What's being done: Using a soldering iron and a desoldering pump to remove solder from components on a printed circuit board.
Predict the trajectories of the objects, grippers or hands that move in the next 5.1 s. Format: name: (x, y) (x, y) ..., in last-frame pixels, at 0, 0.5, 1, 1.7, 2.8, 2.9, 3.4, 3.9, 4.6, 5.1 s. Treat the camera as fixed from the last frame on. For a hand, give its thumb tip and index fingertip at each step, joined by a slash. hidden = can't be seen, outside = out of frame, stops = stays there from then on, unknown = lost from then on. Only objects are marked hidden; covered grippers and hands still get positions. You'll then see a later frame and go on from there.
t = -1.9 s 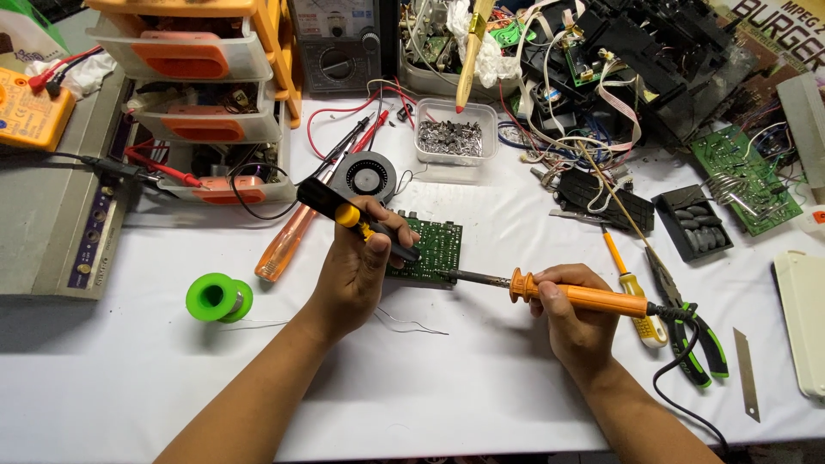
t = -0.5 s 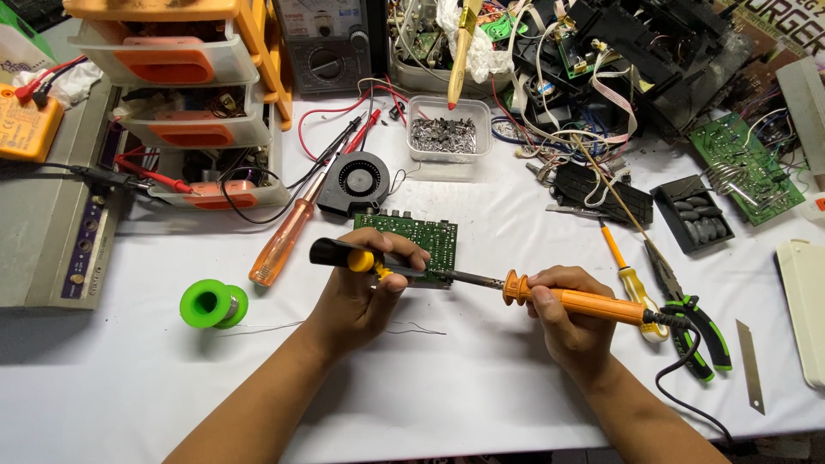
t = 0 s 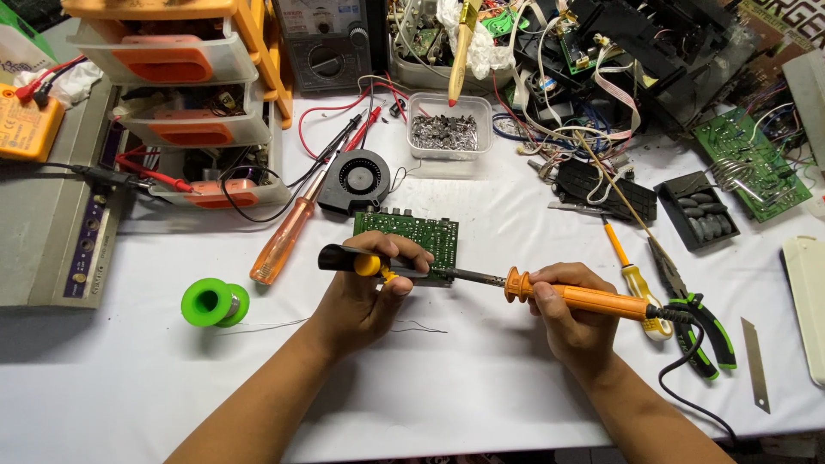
orange soldering iron: (567, 295) (578, 289) (593, 272) (587, 274) (585, 275) (584, 275) (583, 277) (584, 276) (578, 273) (568, 281)
black and yellow desoldering pump: (371, 264) (362, 260) (345, 106) (421, 38) (365, 28) (367, 27) (379, 33) (379, 34) (335, 200) (366, 236)
left hand: (401, 282)/(394, 256) (390, 278)/(384, 248) (266, 91)/(360, 114) (420, 15)/(437, 44) (369, 22)/(377, 8) (374, 20)/(382, 11) outside/(386, 27) (365, 11)/(384, 13) (345, 226)/(351, 187) (383, 260)/(394, 232)
right hand: (543, 286)/(535, 283) (554, 277)/(548, 277) (576, 259)/(567, 260) (569, 262)/(559, 264) (567, 263)/(557, 263) (567, 264)/(557, 264) (566, 264)/(555, 265) (566, 263)/(555, 263) (558, 263)/(550, 263) (547, 270)/(539, 272)

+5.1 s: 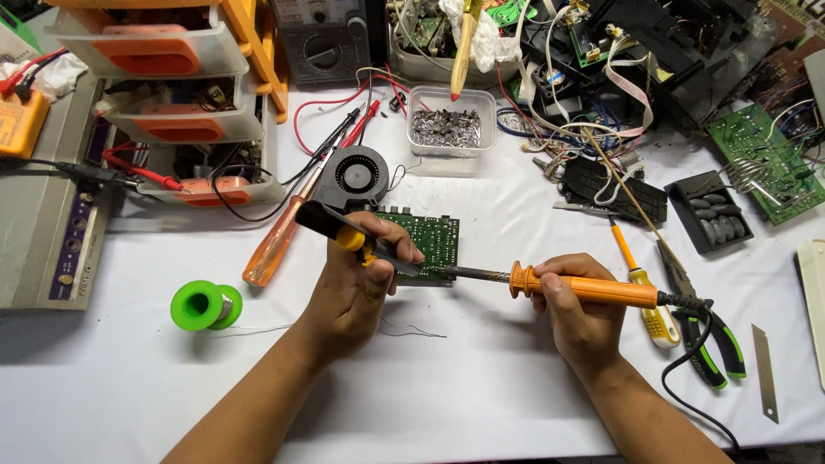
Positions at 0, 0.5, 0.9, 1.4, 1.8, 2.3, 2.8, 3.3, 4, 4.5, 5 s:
orange soldering iron: (572, 286) (570, 286) (570, 278) (571, 278) (570, 276) (570, 279) (568, 281) (568, 282) (567, 281) (583, 278) (731, 202)
black and yellow desoldering pump: (360, 241) (363, 240) (362, 238) (361, 238) (363, 239) (364, 241) (367, 244) (367, 245) (368, 251) (314, 216) (352, 127)
left hand: (377, 267)/(389, 236) (384, 264)/(394, 237) (385, 263)/(393, 236) (383, 263)/(392, 235) (386, 263)/(394, 236) (385, 263)/(393, 235) (392, 267)/(392, 208) (393, 268)/(402, 230) (391, 275)/(401, 251) (341, 239)/(353, 217) (382, 191)/(336, 155)
right hand: (550, 275)/(542, 277) (549, 276)/(543, 278) (550, 269)/(539, 271) (550, 265)/(538, 268) (548, 267)/(537, 268) (548, 270)/(539, 270) (546, 271)/(539, 271) (547, 270)/(539, 272) (545, 272)/(537, 270) (562, 269)/(556, 267) (723, 190)/(718, 189)

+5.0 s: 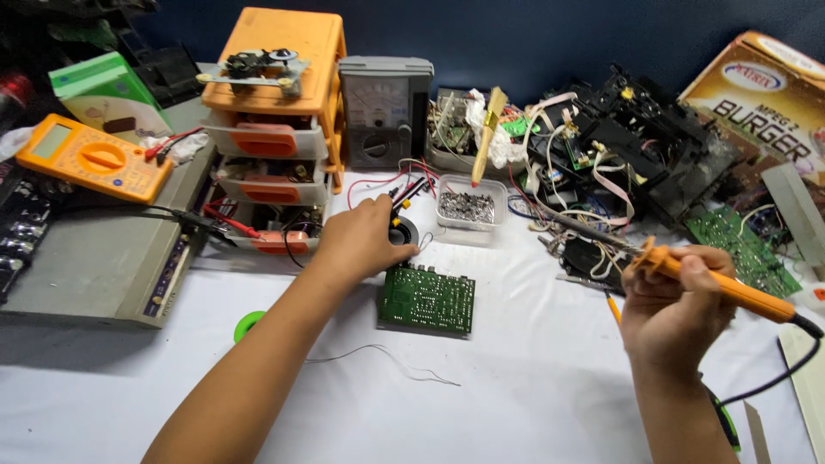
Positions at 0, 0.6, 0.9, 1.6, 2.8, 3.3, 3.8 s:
orange soldering iron: (690, 273) (703, 287) (705, 293) (695, 289) (696, 287) (727, 138) (592, 234)
black and yellow desoldering pump: (397, 200) (407, 176) outside hidden (444, 232) (382, 152) (368, 188)
black blower fan: (400, 233) (407, 204) outside hidden (286, 20) stops
small green circuit board: (427, 300) (427, 300) (427, 300) (427, 300) (444, 251) (435, 241) (435, 241)
left hand: (416, 250)/(382, 220) (420, 225)/(394, 187) (366, 13)/(325, 6) unknown
right hand: (682, 264)/(679, 264) (698, 275)/(689, 272) (703, 283)/(695, 280) (702, 281)/(693, 282) (694, 276)/(685, 275) (716, 122)/(704, 128) (581, 221)/(571, 221)

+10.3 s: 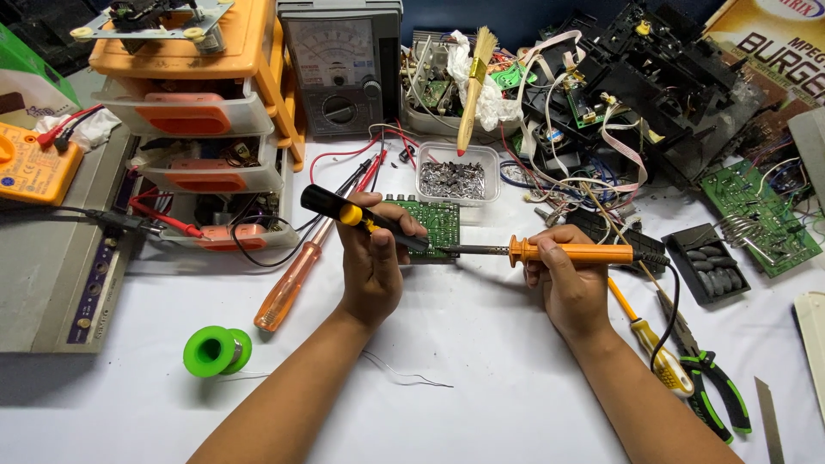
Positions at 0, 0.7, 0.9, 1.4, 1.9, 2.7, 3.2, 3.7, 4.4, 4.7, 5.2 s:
orange soldering iron: (558, 253) (559, 252) (559, 253) (560, 254) (558, 255) (577, 247) (591, 245) stops
black and yellow desoldering pump: (363, 219) (366, 221) (365, 221) (366, 222) (370, 223) (346, 199) (387, 94) (390, 78) (352, 134) (431, 335) (434, 317)
left hand: (374, 236)/(382, 204) (375, 238)/(387, 211) (376, 238)/(386, 211) (378, 238)/(387, 211) (383, 240)/(389, 214) (359, 211)/(354, 172) (302, 38)/(390, 105) (376, 53)/(396, 53) (367, 173)/(379, 128) (449, 355)/(462, 334) (439, 391)/(441, 360)
right hand: (544, 240)/(531, 243) (545, 241)/(531, 244) (547, 241)/(532, 244) (547, 242)/(533, 245) (544, 243)/(531, 246) (567, 233)/(551, 236) (580, 233)/(570, 235) (575, 232)/(563, 235) (576, 229)/(559, 231) (581, 229)/(566, 230) (582, 234)/(571, 237)

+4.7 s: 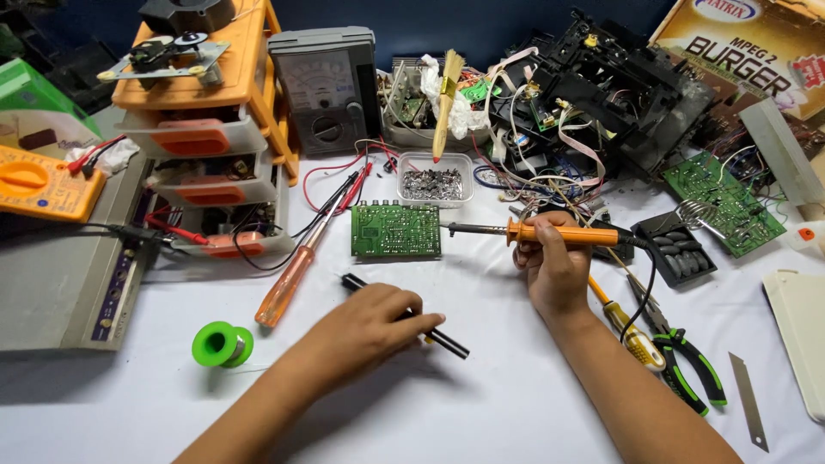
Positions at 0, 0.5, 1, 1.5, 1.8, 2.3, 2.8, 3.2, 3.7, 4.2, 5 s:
orange soldering iron: (549, 233) (551, 233) (550, 232) (541, 238) (539, 240) (530, 242) stops
left hand: (424, 336)/(435, 317) (414, 367)/(416, 340) (382, 285)/(384, 283) (383, 236)/(379, 236) (377, 231)/(377, 231) (389, 245)/(389, 242) stops
right hand: (541, 219)/(530, 222) (542, 224)/(534, 227) (541, 221)/(532, 224) (532, 224)/(522, 226) (529, 225)/(519, 228) (518, 230)/(510, 233) (512, 235)/(505, 238) stops

